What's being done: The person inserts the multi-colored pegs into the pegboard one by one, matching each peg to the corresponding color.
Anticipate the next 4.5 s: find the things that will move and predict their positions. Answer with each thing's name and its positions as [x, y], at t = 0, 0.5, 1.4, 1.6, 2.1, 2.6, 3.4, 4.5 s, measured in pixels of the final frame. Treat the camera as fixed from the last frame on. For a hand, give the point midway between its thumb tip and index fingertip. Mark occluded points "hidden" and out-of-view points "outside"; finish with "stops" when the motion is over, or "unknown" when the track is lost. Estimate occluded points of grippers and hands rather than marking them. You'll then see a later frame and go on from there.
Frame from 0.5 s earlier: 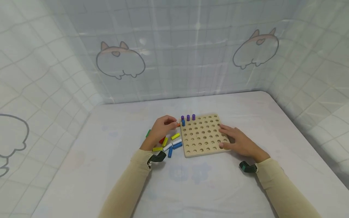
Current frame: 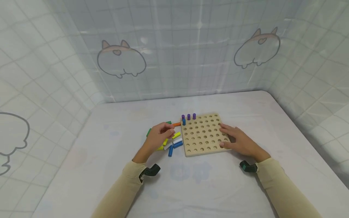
blue peg: [171, 151] [171, 151] [171, 151] [171, 150] [171, 149] [171, 149] [171, 151] [172, 138]
left hand: [168, 130] [167, 141] [169, 150] [170, 150] [170, 150] [169, 151] [168, 153] [169, 137]

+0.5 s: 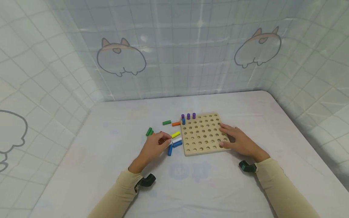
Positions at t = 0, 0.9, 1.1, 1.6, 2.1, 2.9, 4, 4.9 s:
blue peg: [170, 150] [170, 151] [170, 149] [170, 148] [170, 148] [170, 150] [172, 137] [181, 124]
left hand: [166, 141] [169, 149] [169, 150] [169, 150] [168, 151] [167, 152] [168, 136] [177, 124]

